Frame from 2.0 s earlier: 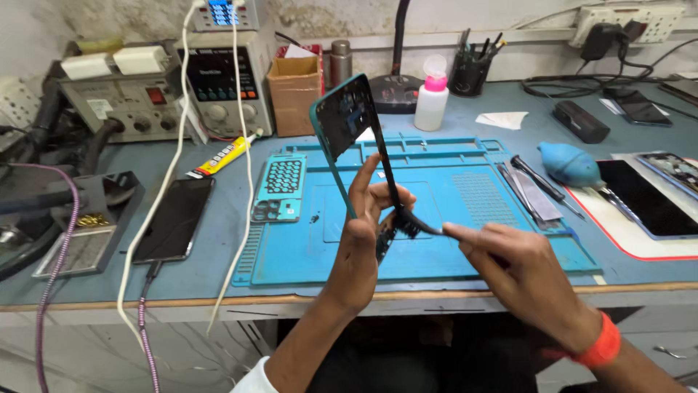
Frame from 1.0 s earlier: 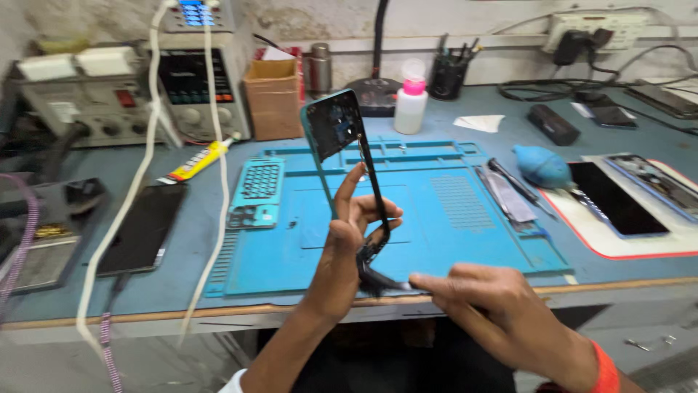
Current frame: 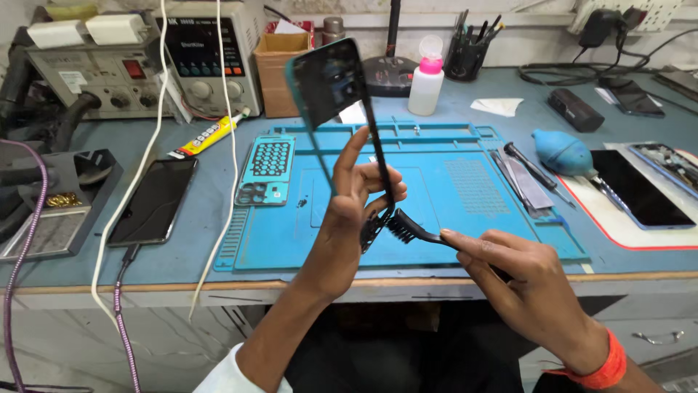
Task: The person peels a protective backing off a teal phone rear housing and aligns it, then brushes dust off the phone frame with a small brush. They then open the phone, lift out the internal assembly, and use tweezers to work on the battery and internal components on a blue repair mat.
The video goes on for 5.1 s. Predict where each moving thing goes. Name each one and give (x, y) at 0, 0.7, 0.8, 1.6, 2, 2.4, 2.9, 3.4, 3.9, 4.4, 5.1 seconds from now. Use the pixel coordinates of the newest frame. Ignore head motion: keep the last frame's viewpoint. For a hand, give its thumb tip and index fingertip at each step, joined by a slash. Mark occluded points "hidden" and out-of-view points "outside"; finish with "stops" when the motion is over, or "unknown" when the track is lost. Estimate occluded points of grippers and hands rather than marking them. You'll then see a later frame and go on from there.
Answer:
teal phone frame: (345, 147) (381, 145) (378, 148) (371, 153) (369, 158) (364, 165) (368, 176) (376, 190) (400, 202) (405, 209) (394, 202)
small black brush: (436, 238) (428, 247) (419, 268) (419, 261) (434, 233) (413, 255) (440, 244) (505, 190) (468, 216) (452, 235) (455, 245)
left hand: (341, 206)/(367, 133) (359, 239)/(383, 146) (357, 237)/(381, 145) (346, 196)/(371, 140) (343, 181)/(355, 131) (328, 173)/(348, 131) (337, 175)/(353, 126) (335, 165)/(370, 136) (404, 195)/(408, 152) (408, 196)/(416, 170) (383, 181)/(398, 161)
right hand: (463, 257)/(444, 227) (457, 275)/(431, 242) (456, 281)/(427, 250) (458, 280)/(433, 248) (462, 259)/(441, 221) (448, 276)/(423, 244) (472, 267)/(454, 238) (526, 218)/(512, 189) (495, 241)/(479, 208) (488, 254)/(464, 224) (495, 262)/(473, 237)

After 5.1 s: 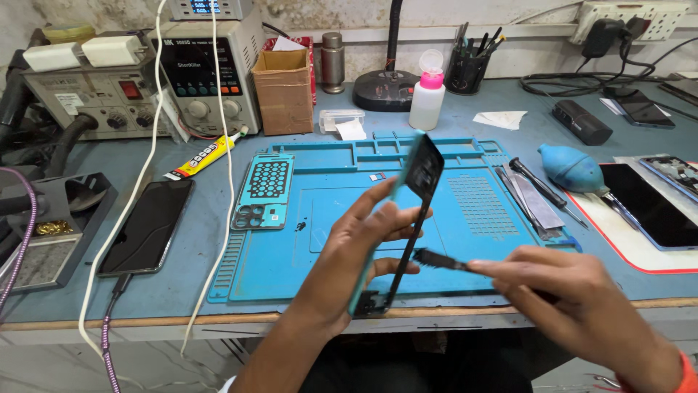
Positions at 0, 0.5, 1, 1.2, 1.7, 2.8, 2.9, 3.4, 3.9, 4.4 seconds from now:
teal phone frame: (397, 225) (399, 221) (423, 237) (433, 243) (419, 236) (389, 208) (374, 205) (359, 205) (362, 212) (406, 203)
small black brush: (461, 266) (464, 248) (449, 241) (464, 237) (438, 250) (415, 300) (401, 334) (411, 304) (402, 331) (451, 283)
left hand: (385, 205)/(400, 181) (348, 199)/(383, 166) (397, 237)/(390, 163) (409, 244)/(401, 167) (396, 236)/(391, 164) (369, 249)/(346, 149) (355, 242)/(333, 149) (341, 243)/(317, 151) (341, 238)/(324, 155) (381, 283)/(342, 165)
right hand: (504, 285)/(480, 259) (505, 293)/(487, 256) (479, 268)/(454, 230) (487, 261)/(464, 224) (468, 277)/(440, 242) (451, 338)/(419, 304) (447, 358)/(412, 327) (448, 343)/(420, 311) (441, 352)/(414, 322) (481, 316)/(458, 282)

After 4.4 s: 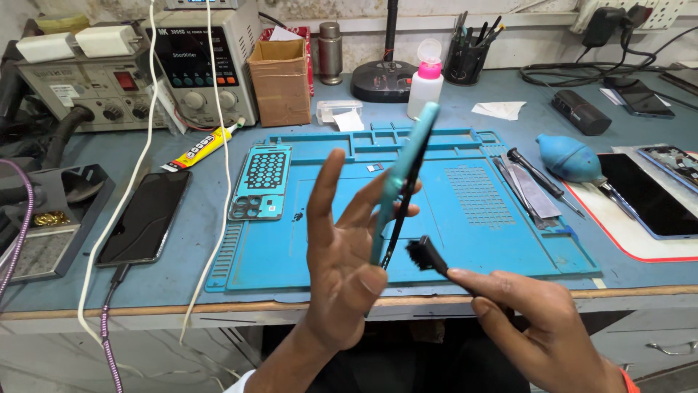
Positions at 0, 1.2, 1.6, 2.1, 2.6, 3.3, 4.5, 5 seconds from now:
teal phone frame: (401, 191) (398, 224) (400, 225) (407, 229) (412, 231) (423, 238) (450, 252) (433, 238)
small black brush: (447, 273) (503, 231) (500, 233) (500, 235) (498, 235) (494, 238) (481, 221) (462, 228)
left hand: (376, 270)/(338, 155) (343, 184)/(385, 161) (344, 183)/(381, 167) (361, 194)/(381, 166) (383, 203)/(383, 158) (416, 228)/(391, 159) (456, 268)/(420, 172) (437, 253)/(398, 160)
right hand: (477, 305)/(454, 271) (519, 257)/(507, 220) (516, 257)/(502, 222) (516, 258)/(502, 223) (516, 258)/(502, 223) (509, 262)/(496, 227) (486, 249)/(481, 209) (473, 261)/(467, 219)

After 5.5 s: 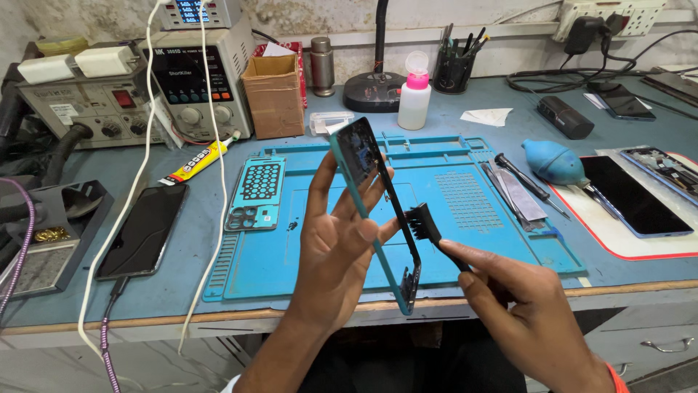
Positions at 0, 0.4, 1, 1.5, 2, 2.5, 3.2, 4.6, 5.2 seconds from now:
teal phone frame: (380, 216) (378, 226) (387, 234) (382, 235) (363, 227) (376, 228) (455, 279) (395, 237) (400, 241)
small black brush: (442, 246) (458, 226) (456, 231) (456, 231) (456, 231) (460, 229) (466, 217) stops
left hand: (370, 224)/(338, 150) (351, 215)/(344, 153) (358, 221)/(352, 159) (352, 224)/(353, 161) (318, 198)/(365, 158) (328, 207)/(374, 164) (459, 303)/(456, 208) (341, 223)/(392, 172) (343, 228)/(402, 181)
right hand: (464, 279)/(448, 241) (474, 256)/(460, 218) (470, 259)/(456, 221) (469, 258)/(456, 220) (469, 259)/(456, 222) (472, 253)/(458, 220) (471, 256)/(459, 231) (473, 249)/(456, 231) (472, 250)/(457, 234)

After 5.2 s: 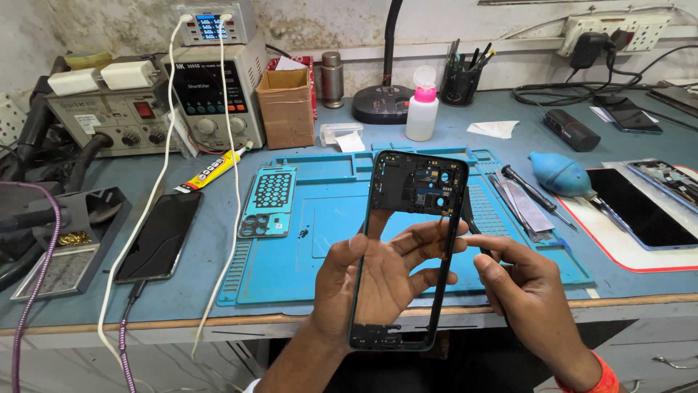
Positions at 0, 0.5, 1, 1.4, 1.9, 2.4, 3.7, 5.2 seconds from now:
teal phone frame: (409, 249) (410, 249) (408, 250) (407, 249) (404, 247) (403, 247) (401, 245) (396, 237)
left hand: (354, 235)/(411, 191) (356, 238)/(413, 192) (352, 237)/(413, 192) (353, 236)/(443, 218) (348, 230)/(404, 188) (346, 232)/(404, 188) (349, 232)/(430, 218) (348, 215)/(397, 174)

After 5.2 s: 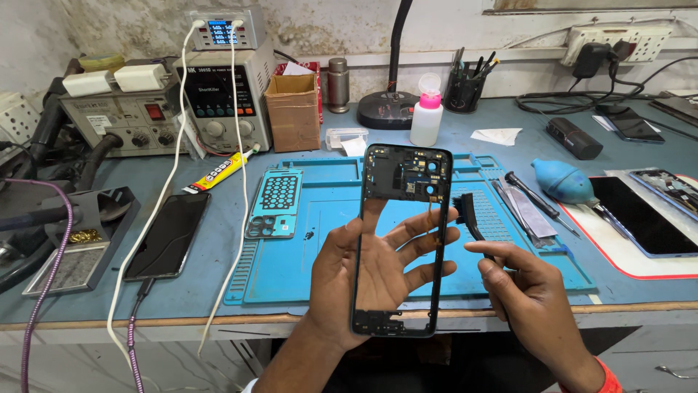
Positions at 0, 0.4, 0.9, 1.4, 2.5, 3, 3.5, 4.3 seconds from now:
teal phone frame: (401, 239) (369, 213) (390, 217) (389, 217) (379, 225) (424, 257) (437, 238) (452, 259)
small black brush: (480, 237) (480, 251) (417, 314) (415, 334) (475, 253) (467, 268) (479, 270) (514, 246)
left hand: (355, 217)/(403, 178) (329, 202)/(365, 166) (367, 243)/(370, 163) (365, 244)/(367, 168) (354, 220)/(359, 171) (454, 281)/(379, 193) (455, 309)/(390, 194) (437, 299)/(423, 221)
right hand: (483, 265)/(466, 247) (489, 277)/(483, 227) (441, 330)/(417, 287) (434, 345)/(412, 306) (479, 287)/(464, 256) (449, 335)/(452, 320) (454, 332)/(459, 323) (470, 318)/(478, 287)

